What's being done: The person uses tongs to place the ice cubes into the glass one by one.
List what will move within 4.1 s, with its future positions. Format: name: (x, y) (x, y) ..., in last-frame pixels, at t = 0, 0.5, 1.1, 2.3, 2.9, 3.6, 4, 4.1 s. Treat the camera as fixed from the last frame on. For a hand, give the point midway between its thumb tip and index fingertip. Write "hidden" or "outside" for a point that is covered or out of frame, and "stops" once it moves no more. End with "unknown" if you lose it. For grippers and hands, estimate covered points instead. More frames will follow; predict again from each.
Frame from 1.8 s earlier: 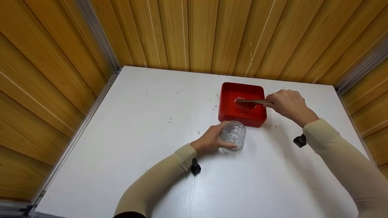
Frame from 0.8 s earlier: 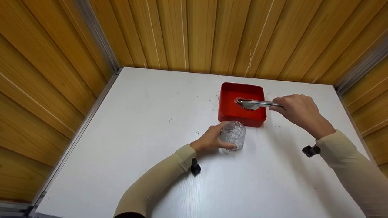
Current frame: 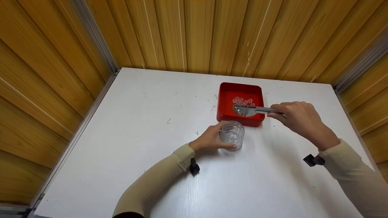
metal tongs: (259, 110) (258, 112) (257, 117) (254, 122) (253, 122) (254, 107) (253, 98) (252, 96)
clear ice cube: (237, 110) (236, 112) (234, 116) (231, 122) hidden hidden hidden hidden
right hand: (273, 119) (273, 121) (271, 125) (266, 129) (266, 128) (267, 113) (265, 103) (265, 101)

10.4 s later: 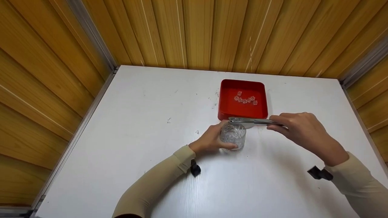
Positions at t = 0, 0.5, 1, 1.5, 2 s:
metal tongs: (258, 122) (258, 122) (258, 121) (258, 114) (257, 102)
right hand: (271, 129) (272, 130) (272, 128) (272, 122) (270, 108)

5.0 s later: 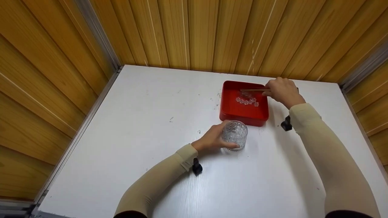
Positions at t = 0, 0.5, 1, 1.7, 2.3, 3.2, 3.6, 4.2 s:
metal tongs: (262, 90) (262, 89) (264, 91) (266, 94) (269, 102) (264, 121) (262, 124) (262, 124)
clear ice cube: (244, 94) (243, 94) (244, 94) (245, 93) (246, 99) (238, 119) (237, 123) hidden
right hand: (268, 96) (268, 96) (271, 98) (277, 101) (281, 111) (279, 129) stops

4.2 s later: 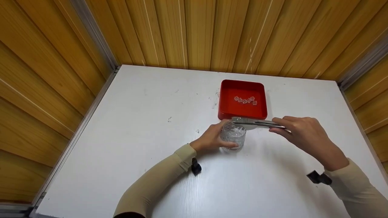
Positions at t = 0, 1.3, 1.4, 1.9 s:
metal tongs: (261, 124) (266, 93) stops
right hand: (275, 130) (278, 99) (278, 98) (275, 97)

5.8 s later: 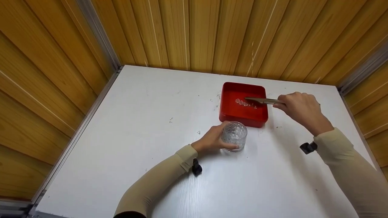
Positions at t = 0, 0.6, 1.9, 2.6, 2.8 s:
metal tongs: (269, 101) (264, 113) (258, 125) (256, 120) (255, 115)
clear ice cube: (249, 101) (241, 112) hidden hidden hidden
right hand: (280, 109) (278, 123) (271, 135) (269, 128) (268, 122)

